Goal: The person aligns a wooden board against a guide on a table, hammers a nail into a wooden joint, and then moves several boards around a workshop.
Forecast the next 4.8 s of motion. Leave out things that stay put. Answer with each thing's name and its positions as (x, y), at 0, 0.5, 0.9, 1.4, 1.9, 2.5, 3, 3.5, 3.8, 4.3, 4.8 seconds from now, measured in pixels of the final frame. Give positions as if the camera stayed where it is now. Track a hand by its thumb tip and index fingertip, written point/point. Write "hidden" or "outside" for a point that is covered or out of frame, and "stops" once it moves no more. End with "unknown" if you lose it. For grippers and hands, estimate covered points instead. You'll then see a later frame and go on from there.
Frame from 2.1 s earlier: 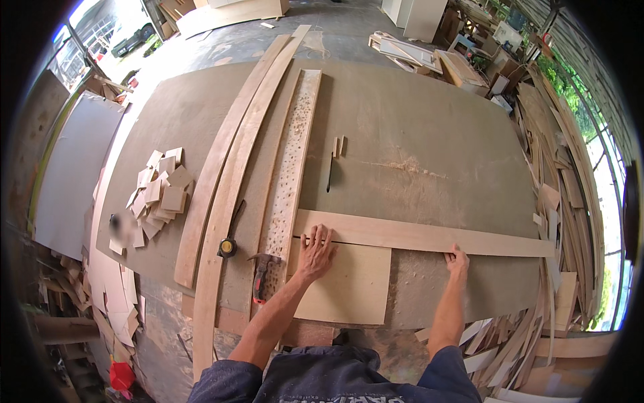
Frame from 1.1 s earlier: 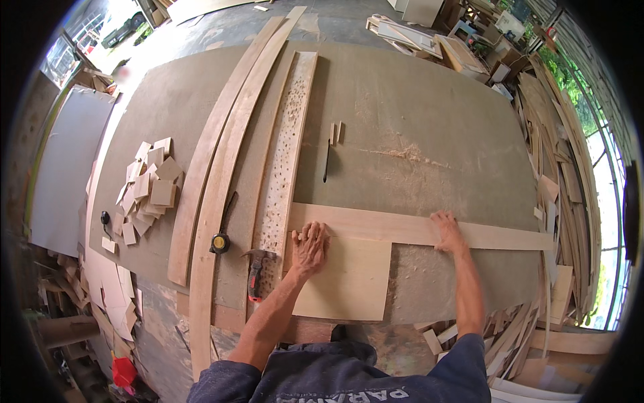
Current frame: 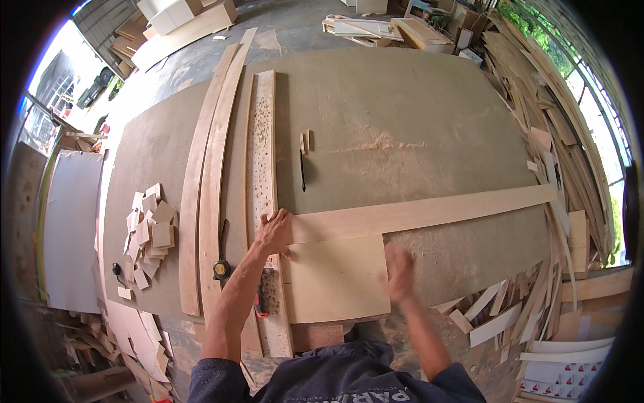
long wide plywood strip: (425, 213) (424, 212) (422, 205) (420, 188) (419, 174) (433, 158) (430, 157) (430, 157) (425, 157) (433, 184) (419, 191)
rectangular pale plywood push board: (338, 279) (337, 276) (335, 271) (333, 252) (333, 236) (334, 216) (336, 260) stops
small square plywood piece: hidden hidden hidden hidden hidden (295, 173) (294, 212) (154, 208) hidden hidden hidden
left hand: (287, 261)/(289, 216) (285, 259)/(287, 220) (283, 250)/(288, 210) (282, 231)/(287, 194) (279, 217)/(286, 180) (279, 196)/(285, 162) (283, 222)/(283, 205) (162, 227)/(164, 224) (201, 259)/(204, 259) (216, 275)/(214, 270) (286, 270)/(279, 249)
right hand: (379, 277)/(386, 251) (335, 323)/(338, 301) (336, 317)/(335, 296) (332, 300)/(334, 277) (330, 286)/(333, 263) (325, 265)/(330, 242) (329, 308)/(333, 287) (347, 262)/(349, 247) (387, 166)/(387, 143) (413, 207)/(404, 177) (389, 214)/(377, 183)

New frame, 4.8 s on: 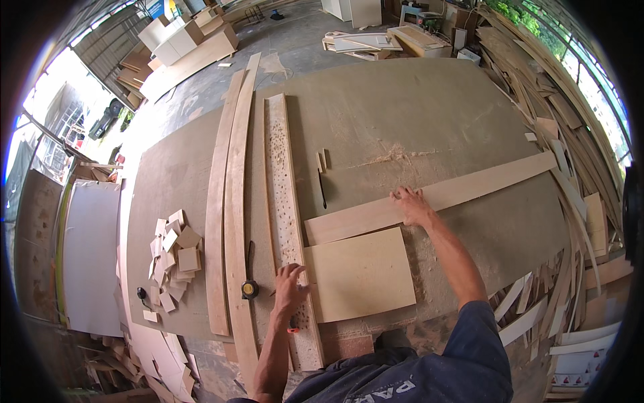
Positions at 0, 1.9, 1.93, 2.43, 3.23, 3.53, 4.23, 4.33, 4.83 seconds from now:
long wide plywood strip: (435, 197) (440, 203) (439, 203) (432, 184) (441, 163) stops
rectangular pale plywood push board: (360, 275) (362, 277) (362, 276) (358, 260) (352, 233) (354, 240) (361, 281) stops
small square plywood piece: hidden hidden hidden hidden (309, 194) (310, 200) (263, 223) (203, 227) (189, 238)
left hand: (313, 287)/(304, 266) (309, 262)/(307, 222) (310, 263)/(308, 222) (304, 248)/(303, 208) (301, 219)/(302, 184) (303, 223)/(303, 192) (256, 233)/(254, 226) (203, 245)/(203, 239) (232, 296)/(228, 294)
right hand: (408, 223)/(393, 194) (361, 324)/(362, 304) (362, 324)/(363, 304) (358, 310)/(358, 292) (351, 278)/(350, 264) (352, 283)/(351, 268) (374, 294)/(375, 279) (387, 258)/(388, 246) (419, 180)/(411, 158)

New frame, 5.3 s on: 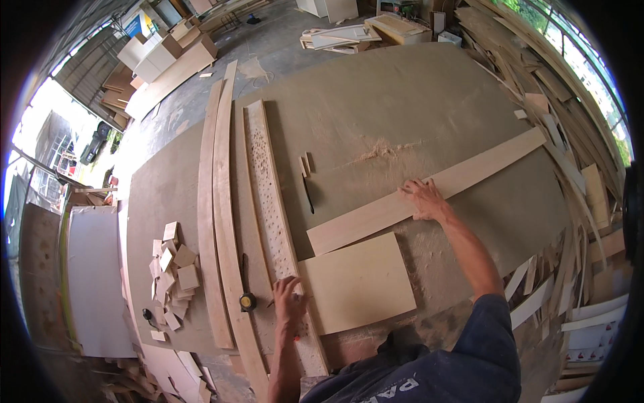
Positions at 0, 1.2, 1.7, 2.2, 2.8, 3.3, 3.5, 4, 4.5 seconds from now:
long wide plywood strip: (433, 187) (432, 201) (433, 202) (425, 189) (414, 171) (421, 156) (424, 153) stops
rectangular pale plywood push board: (357, 283) (357, 283) (361, 283) (355, 272) (349, 250) (346, 237) (347, 234) (362, 273) (358, 277)
small square plywood piece: hidden hidden hidden hidden (297, 216) (296, 201) (297, 199) (309, 235) (248, 241)
left hand: (306, 293)/(300, 279) (306, 276)/(296, 232) (305, 275)/(295, 234) (303, 266)/(294, 224) (296, 247)/(288, 206) (292, 231)/(285, 191) (293, 227)/(286, 188) (306, 264)/(300, 226) (238, 258)/(234, 252)
right hand: (418, 216)/(403, 189) (402, 229)/(387, 207) (356, 332)/(356, 306) (359, 323)/(358, 303) (352, 303)/(350, 286) (345, 285)/(345, 270) (345, 282)/(345, 265) (359, 321)/(359, 306) (367, 292)/(366, 279)

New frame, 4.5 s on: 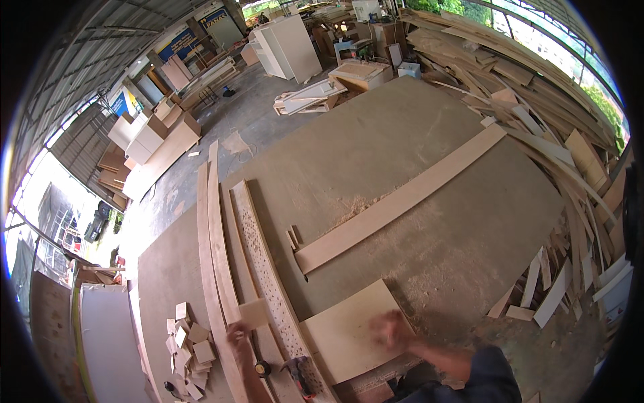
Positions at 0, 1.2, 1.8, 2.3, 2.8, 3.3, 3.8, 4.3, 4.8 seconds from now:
long wide plywood strip: (404, 198) (409, 233) (411, 241) (415, 236) (413, 239) (405, 233) (399, 217) (396, 202) (392, 202)
rectangular pale plywood push board: (357, 330) (357, 330) (357, 330) (357, 330) (361, 330) (356, 320) (348, 305) (340, 291) (358, 328)
small square plywood piece: hidden hidden hidden hidden hidden hidden (296, 280) (291, 267) (304, 303)
left hand: (246, 329)/(242, 324) (318, 356)/(303, 342) (339, 363)/(327, 340) (315, 328)/(301, 299) (313, 329)/(300, 297) (307, 323)/(294, 289) (300, 308)/(288, 274) (293, 291)/(283, 260) (306, 326)/(295, 298)
right hand: (374, 342)/(372, 329) (400, 263)/(380, 241) (396, 272)/(379, 253) (396, 270)/(378, 254) (375, 372)/(370, 353) (373, 365)/(367, 347) (364, 351)/(356, 335) (353, 333)/(345, 317) (370, 372)/(365, 355)

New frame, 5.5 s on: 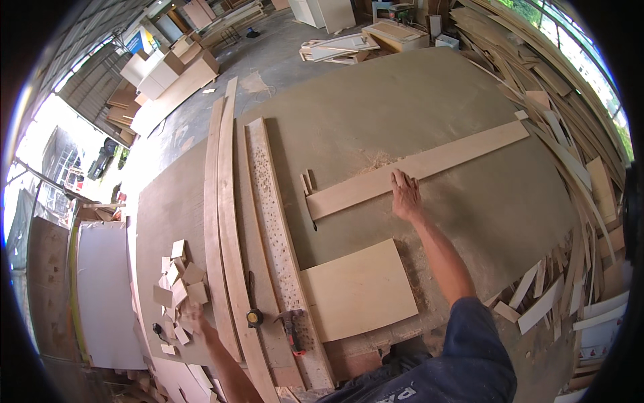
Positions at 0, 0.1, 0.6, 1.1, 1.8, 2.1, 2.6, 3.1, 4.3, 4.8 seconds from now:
long wide plywood strip: (419, 166) (417, 166) (439, 190) (425, 208) (427, 208) (432, 207) (425, 210) (417, 200) (418, 163) (418, 163)
rectangular pale plywood push board: (359, 290) (359, 290) (359, 290) (359, 290) (359, 290) (359, 290) (361, 289) (357, 274) (352, 251) (367, 294)
small square plywood piece: hidden hidden hidden hidden hidden hidden hidden hidden (301, 218) (316, 254)
left hand: (197, 302)/(193, 306) (217, 313)/(211, 318) (262, 319)/(246, 314) (339, 318)/(328, 289) (320, 281)/(304, 249) (317, 281)/(309, 245) (313, 283)/(305, 245) (310, 273)/(304, 236) (300, 242)/(294, 203) (316, 271)/(307, 242)
right hand: (396, 193)/(393, 175) (399, 184)/(392, 163) (443, 205)/(428, 183) (415, 234)/(400, 207) (409, 234)/(394, 210) (412, 234)/(399, 210) (365, 336)/(363, 317) (364, 327)/(359, 307) (347, 297)/(346, 279) (368, 334)/(365, 319)

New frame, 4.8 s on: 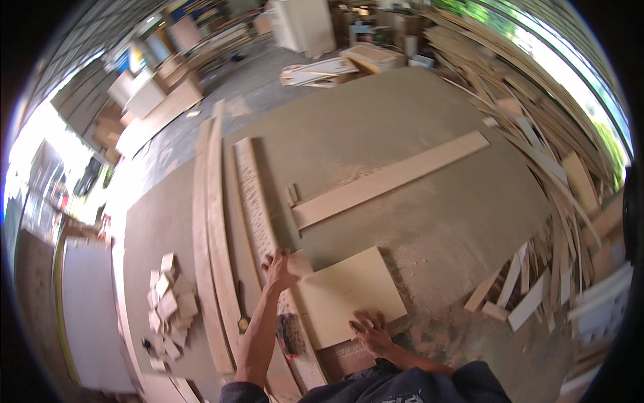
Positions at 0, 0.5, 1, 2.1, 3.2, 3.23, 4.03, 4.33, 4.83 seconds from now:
small square plywood piece: (298, 265) (203, 291) hidden hidden hidden hidden hidden hidden hidden
left hand: (298, 281)/(288, 253) (202, 300)/(202, 301) (252, 351)/(250, 348) (426, 380)/(427, 365) (548, 367)/(558, 336) (536, 360)/(543, 334) (475, 309)/(473, 302) (490, 298)/(486, 295) (495, 291)/(484, 291)
right hand: (355, 339)/(350, 324) (357, 336)/(354, 321) (389, 318)/(389, 314) (498, 334)/(480, 328) (430, 333)/(430, 326) (427, 333)/(425, 327) (509, 299)/(504, 300) (512, 321)/(506, 311) (526, 229)/(515, 234)

